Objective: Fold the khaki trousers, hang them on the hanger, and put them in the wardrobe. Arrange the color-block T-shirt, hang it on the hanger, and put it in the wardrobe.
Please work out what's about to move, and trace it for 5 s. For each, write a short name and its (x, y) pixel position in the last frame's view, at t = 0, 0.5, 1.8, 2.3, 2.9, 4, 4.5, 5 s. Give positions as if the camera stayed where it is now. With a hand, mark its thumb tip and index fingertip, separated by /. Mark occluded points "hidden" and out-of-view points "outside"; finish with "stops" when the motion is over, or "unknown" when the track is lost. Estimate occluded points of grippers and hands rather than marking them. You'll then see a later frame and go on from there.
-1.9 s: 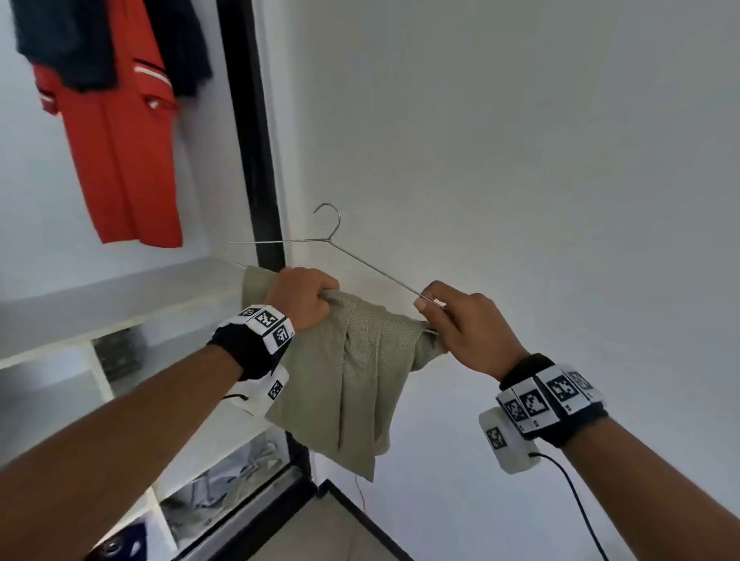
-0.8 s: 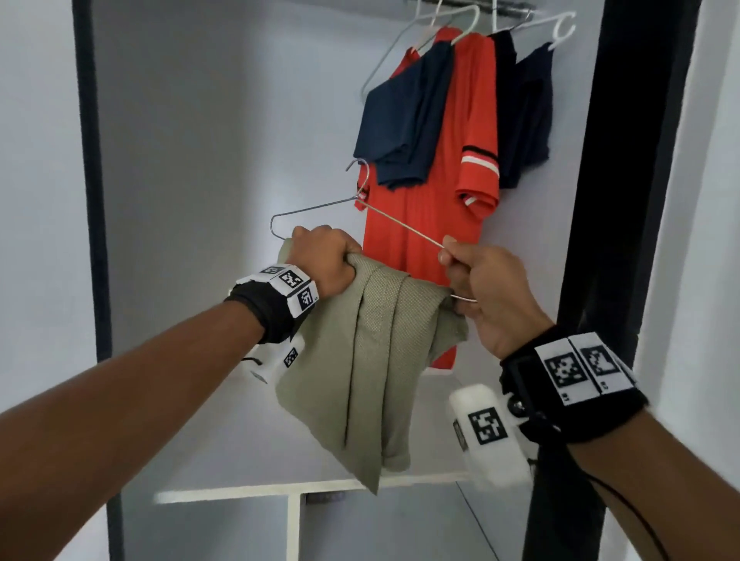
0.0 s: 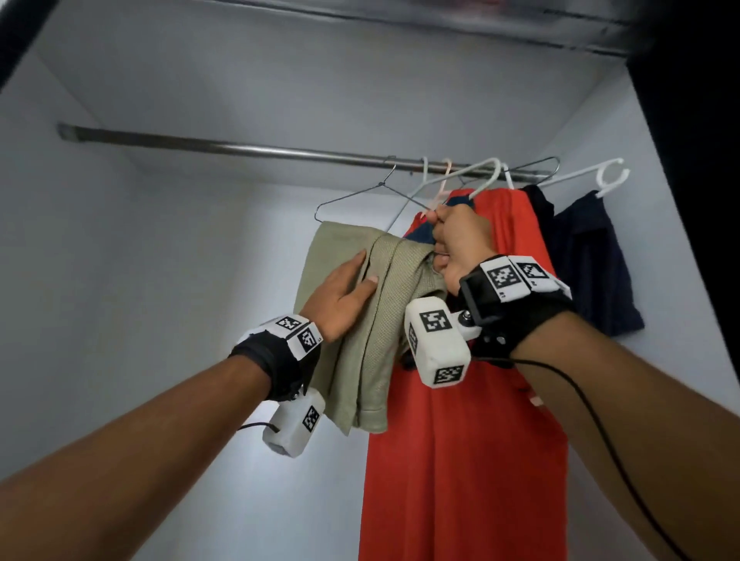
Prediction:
khaki trousers: (364, 318) (359, 271) (371, 274) (306, 368) hidden hidden hidden hidden
metal wire hanger: (382, 185) (391, 172) (363, 188) hidden hidden hidden hidden hidden
left hand: (378, 277)/(365, 251) (396, 270)/(384, 241) (396, 334)/(376, 282) outside unknown
right hand: (436, 218)/(427, 216) (428, 172)/(428, 178) (410, 253)/(404, 254) outside unknown

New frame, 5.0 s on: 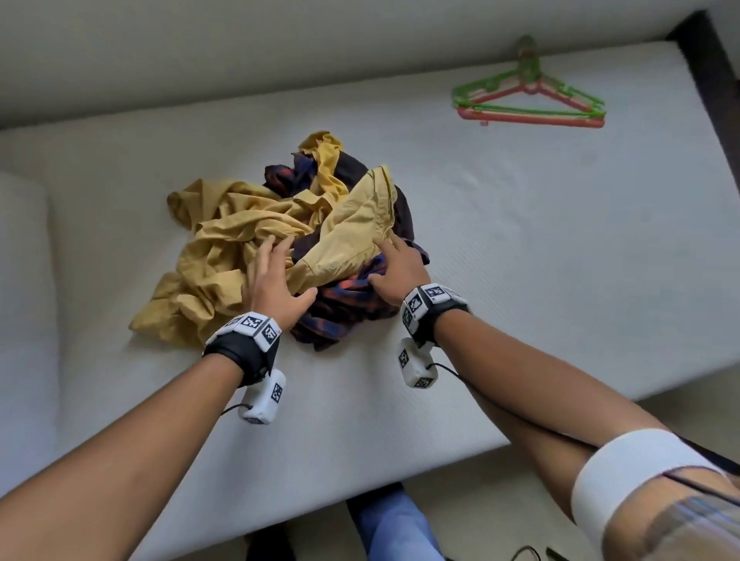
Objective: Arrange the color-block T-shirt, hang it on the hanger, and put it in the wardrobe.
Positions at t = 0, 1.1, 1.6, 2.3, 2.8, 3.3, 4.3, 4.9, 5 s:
yellow and black color-block T-shirt: (353, 179) (361, 200) (358, 239) (359, 248) (359, 247) (414, 62) (265, 195) (283, 321) (292, 319)
pale yellow button shirt: (254, 243) (233, 302) (228, 396) stops
left hand: (310, 292)/(288, 243) (152, 409)/(163, 411) (311, 334)/(315, 309) (355, 296)/(346, 311) (418, 229)/(413, 254) unknown
right hand: (375, 278)/(376, 240) (338, 269)/(331, 230) (338, 362)/(341, 348) (325, 397)/(317, 359) (395, 261)/(415, 214) unknown

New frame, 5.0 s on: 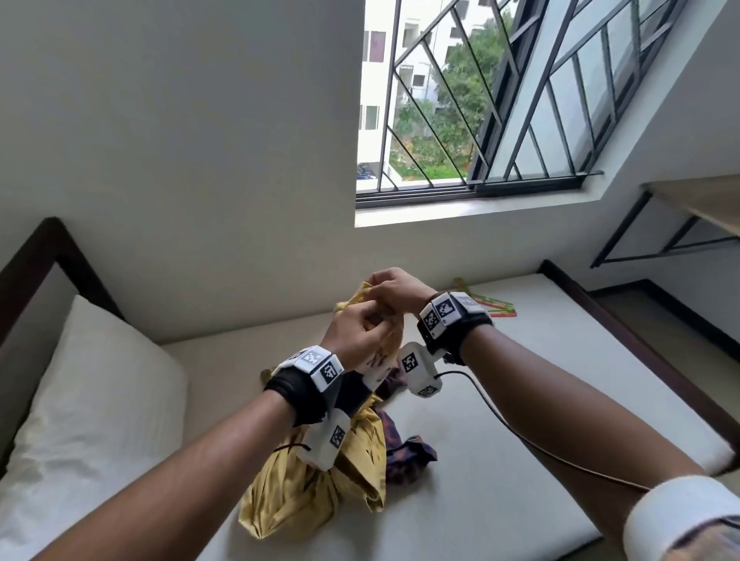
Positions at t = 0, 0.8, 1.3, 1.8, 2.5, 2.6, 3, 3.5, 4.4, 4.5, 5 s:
yellow and black color-block T-shirt: (370, 364) (446, 312) (493, 367) (561, 390) (653, 459) (658, 469) (592, 458) (580, 392) (546, 375) stops
left hand: (396, 317)/(395, 318) (427, 316)/(423, 301) (444, 260)/(451, 269) (564, 337)/(547, 327) (637, 314)/(631, 315) (647, 310)/(639, 309) (588, 338)/(591, 331) (589, 276)/(578, 270) (486, 433)/(479, 413) (485, 423)/(477, 410) (501, 424)/(494, 407)
right hand: (366, 298)/(366, 300) (432, 189)/(432, 205) (639, 249)/(632, 260) (723, 385)/(724, 373) outside outside outside (724, 355)/(728, 349) (577, 489)/(568, 471) (585, 482)/(576, 474) (608, 491)/(609, 474)

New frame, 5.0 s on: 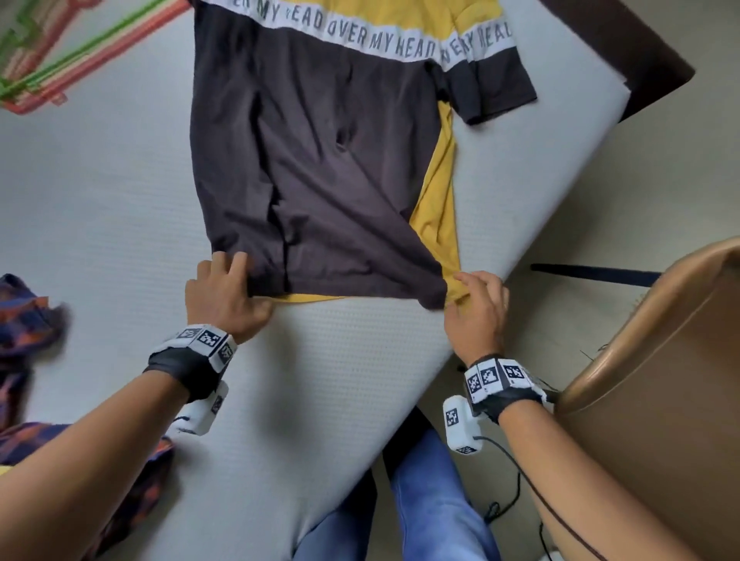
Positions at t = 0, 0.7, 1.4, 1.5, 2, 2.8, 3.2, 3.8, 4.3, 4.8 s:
yellow and black color-block T-shirt: (324, 133) (318, 134) (316, 189) (316, 187) (321, 176) (342, 134) (358, 130) (325, 141) (331, 177) (328, 155)
left hand: (266, 306)/(246, 276) (156, 315)/(160, 300) (137, 336)/(160, 331) (139, 340)/(161, 336) (247, 297)/(251, 288) (470, 135)/(478, 124) (555, 147)/(539, 157) (463, 159)/(466, 146) (252, 166)/(206, 139) (203, 147)/(110, 112)
right hand: (456, 306)/(455, 280) (439, 327)/(416, 311) (443, 414)/(429, 376) (440, 413)/(432, 379) (434, 332)/(436, 330) (520, 91)/(530, 98) (572, 114)/(574, 109) (503, 141)/(525, 110) (352, 154)/(336, 133) (219, 89)/(195, 68)

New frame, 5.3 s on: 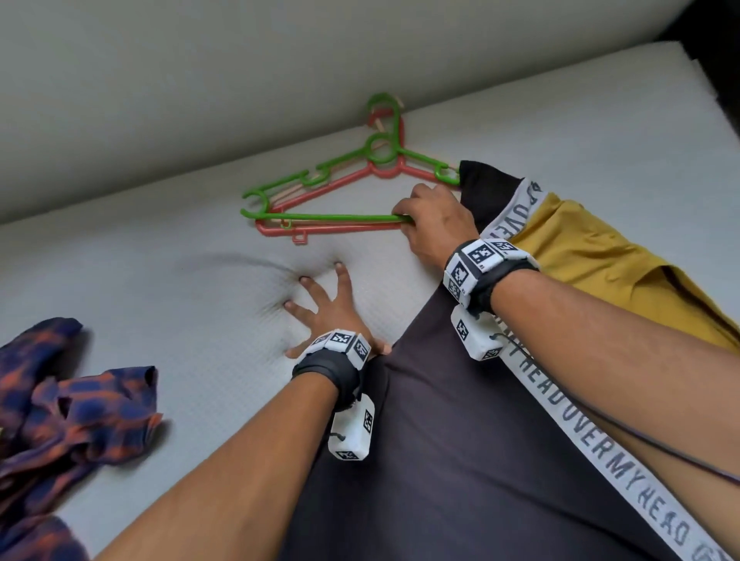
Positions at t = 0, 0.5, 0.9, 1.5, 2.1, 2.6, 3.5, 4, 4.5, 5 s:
yellow and black color-block T-shirt: (509, 405) (509, 405) (509, 405) (509, 405) (509, 405) (511, 421) (572, 478) (568, 469) (561, 472) (551, 487)
green plastic hanger: (370, 183) (270, 199) (328, 180) (675, 359) (693, 375) outside (700, 309) (713, 317) (717, 320) (686, 340)
left hand: (394, 348)/(339, 261) (391, 352)/(338, 273) (395, 346)/(337, 263) (388, 349)/(341, 272) (617, 430)/(632, 402) (648, 376)/(650, 357) outside outside outside/(739, 422) outside/(682, 426)
right hand: (407, 219)/(397, 210) (300, 223)/(301, 220) (388, 217)/(385, 215) (696, 426)/(711, 407) outside outside outside outside outside/(728, 473) outside

